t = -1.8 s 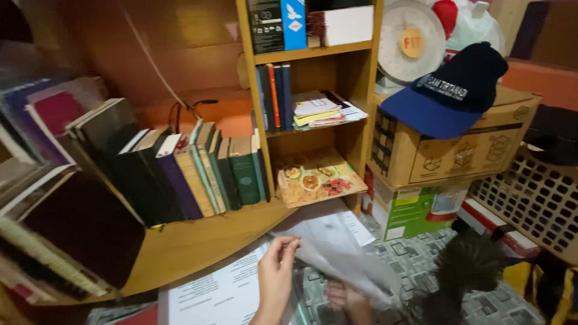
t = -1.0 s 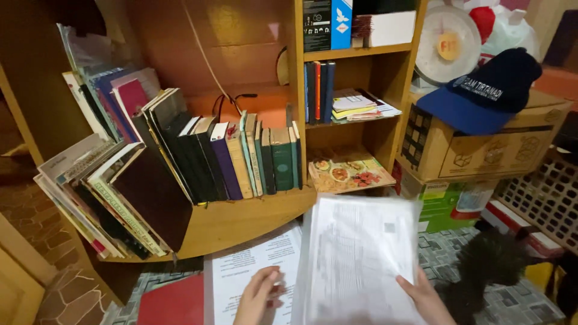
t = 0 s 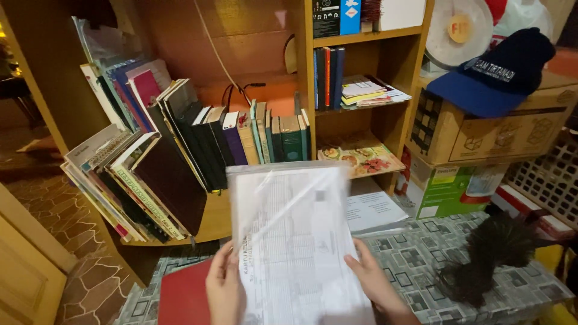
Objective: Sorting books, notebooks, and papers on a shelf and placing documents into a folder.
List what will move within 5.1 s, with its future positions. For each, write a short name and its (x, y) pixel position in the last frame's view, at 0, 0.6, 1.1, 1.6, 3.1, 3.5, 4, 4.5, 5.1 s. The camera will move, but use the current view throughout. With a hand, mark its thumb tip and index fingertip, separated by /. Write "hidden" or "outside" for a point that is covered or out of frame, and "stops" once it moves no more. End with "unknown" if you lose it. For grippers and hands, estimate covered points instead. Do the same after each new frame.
plastic-sleeved form with QR code: (294, 248) (199, 238) (258, 245) hidden hidden hidden hidden hidden hidden
plastic-sleeved sheet with dense two-column text: hidden (370, 240) (364, 218) (321, 267) (280, 257) (247, 263) stops
plastic-sleeved sheet with short verses: (372, 211) (372, 211) (372, 211) (372, 211) (372, 211) (372, 211) (375, 190) (356, 244) (375, 239)
left hand: (236, 257)/(236, 243) (146, 272)/(136, 259) (200, 260)/(197, 248) (275, 274)/(267, 260) (326, 255)/(321, 233) (344, 241)/(343, 234) (352, 218)/(351, 211) (309, 234)/(312, 234) (321, 257)/(307, 241)
right hand: (345, 257)/(345, 240) (415, 234)/(418, 219) (395, 232)/(397, 213) (365, 256)/(371, 237) (368, 245)/(366, 244) (372, 243)/(368, 244) (382, 240)/(374, 237) (394, 236)/(370, 239) (418, 248)/(418, 237)

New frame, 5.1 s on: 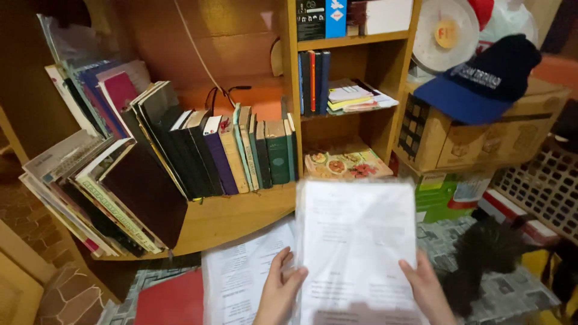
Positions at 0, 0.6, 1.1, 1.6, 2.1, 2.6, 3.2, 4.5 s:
plastic-sleeved sheet with short verses: (357, 253) (307, 243) (305, 259) (292, 284) (263, 278) (247, 268) stops
orange flyer with small brown envelope: (355, 214) (355, 214) (355, 214) (355, 214) (355, 214) (355, 214) (370, 197) (358, 202)
left hand: (301, 272)/(289, 255) (258, 276)/(247, 250) (251, 286)/(239, 264) (245, 308)/(234, 281) (242, 305)/(222, 272) (330, 249)/(332, 237) (332, 224)/(332, 217) (346, 256)/(344, 226)
right hand: (400, 261)/(401, 249) (358, 244)/(354, 227) (351, 250)/(350, 228) (325, 262)/(333, 245) (301, 271)/(306, 256) (364, 253)/(360, 251) (362, 256)/(357, 260) (360, 255)/(363, 254)

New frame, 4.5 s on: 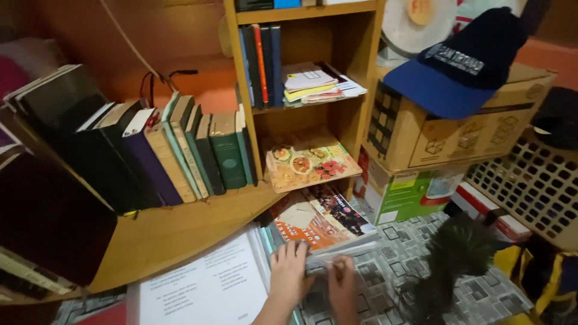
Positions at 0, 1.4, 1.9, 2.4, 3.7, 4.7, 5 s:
orange flyer with small brown envelope: (321, 221) (330, 239) (358, 255) (309, 224) (123, 305) (139, 295) (166, 289)
blue-grey folder with papers: hidden hidden hidden (361, 89) (151, 162) (189, 182) (178, 188)
left hand: (311, 276)/(308, 240) (296, 248)/(297, 244) (312, 248)/(306, 234) (251, 254)/(234, 228) (86, 310)/(79, 284) (107, 298)/(31, 264) (118, 304)/(32, 308)
right hand: (330, 265)/(333, 263) (351, 273)/(345, 264) unknown

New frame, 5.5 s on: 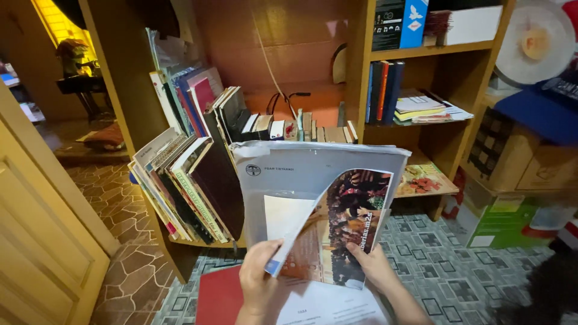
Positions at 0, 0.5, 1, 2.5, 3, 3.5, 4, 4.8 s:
orange flyer with small brown envelope: (330, 230) (320, 237) (303, 244) (212, 234) (286, 259) (260, 216) (246, 174) hidden
blue-grey folder with papers: (303, 176) (301, 182) (314, 180) (381, 222) (355, 226) (315, 253) (329, 212) (336, 224)
left hand: (281, 252)/(274, 243) (270, 241)/(261, 227) (279, 253)/(248, 229) (179, 276)/(174, 259) (281, 288)/(277, 270) (278, 284)/(271, 278) (286, 267)/(275, 246) (288, 253)/(266, 236)
right hand: (348, 243)/(347, 238) (347, 246)/(346, 239) (346, 244)/(344, 242) (418, 235)/(424, 224) (385, 251)/(378, 242) (352, 262)/(358, 246) (380, 219)/(378, 210) (381, 237)/(383, 224)

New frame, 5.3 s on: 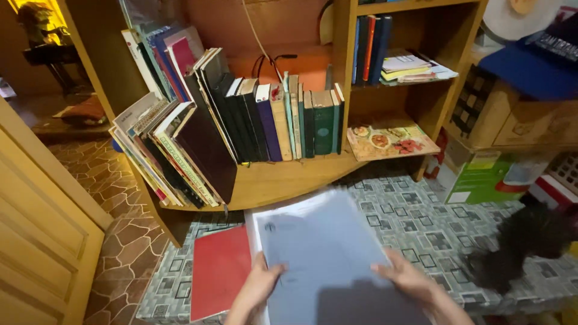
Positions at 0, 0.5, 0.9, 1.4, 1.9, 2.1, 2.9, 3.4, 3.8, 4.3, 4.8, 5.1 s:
blue-grey folder with papers: (330, 262) (298, 261) (237, 210) stops
red booklet: (220, 271) (220, 271) (221, 266) (203, 256) (293, 255) (319, 256) (305, 216) (297, 217) (281, 226) (273, 226) (322, 215) (292, 205)
dark feather duster: (519, 244) (519, 244) (519, 244) (519, 244) (519, 244) (519, 244) (524, 248) (377, 202) (330, 196) (388, 225) (380, 218) (380, 218)
left hand: (285, 263)/(276, 251) (264, 253)/(255, 239) (213, 275)/(190, 272) (189, 253)/(185, 239) (331, 283)/(323, 270) (310, 260)/(296, 245) (306, 219)/(314, 228) (309, 217)/(318, 228) (304, 226)/(313, 233) (300, 222)/(308, 230) (290, 220)/(290, 225) (284, 221)/(281, 206)
right hand: (373, 264)/(371, 247) (342, 242)/(353, 225) (317, 248)/(327, 225) (316, 250)/(325, 228) (330, 237)/(327, 227) (340, 237)/(341, 223) (497, 258)/(526, 258) (393, 247)/(393, 237) (357, 225)/(352, 213) (405, 240)/(408, 232) (359, 213)/(347, 203) (322, 208)/(321, 193)

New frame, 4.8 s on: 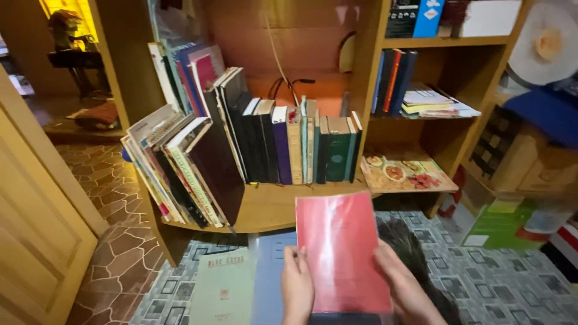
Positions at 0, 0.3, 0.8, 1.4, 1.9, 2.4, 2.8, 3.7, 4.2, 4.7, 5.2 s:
red booklet: (341, 253) (312, 238) (231, 175) (216, 165) (219, 170) stops
pale green notepad: (223, 289) (223, 289) (223, 289) (223, 289) (223, 289) (223, 289) (234, 293) (247, 238) (322, 241) (328, 235) (286, 245)
dark feather duster: (411, 262) (411, 262) (411, 262) (411, 262) (411, 262) (411, 262) (411, 262) (412, 263) (382, 234) (323, 223) (311, 242)
left hand: (302, 251)/(301, 256) (298, 253)/(295, 236) (234, 212)/(227, 195) (226, 199)/(191, 190) (233, 208)/(195, 194) (210, 282)/(187, 283) (221, 285)/(202, 285) (211, 243)/(217, 228) (309, 241)/(294, 225) (298, 238)/(286, 215) (293, 227)/(321, 221)
right hand: (379, 252)/(365, 237) (338, 241)/(336, 224) (240, 244)/(241, 208) (229, 228)/(226, 195) (230, 231)/(240, 184) (220, 238)/(239, 189) (221, 239)/(242, 188) (400, 263)/(422, 245) (402, 256)/(392, 233) (361, 239)/(342, 212) (354, 257)/(332, 234)

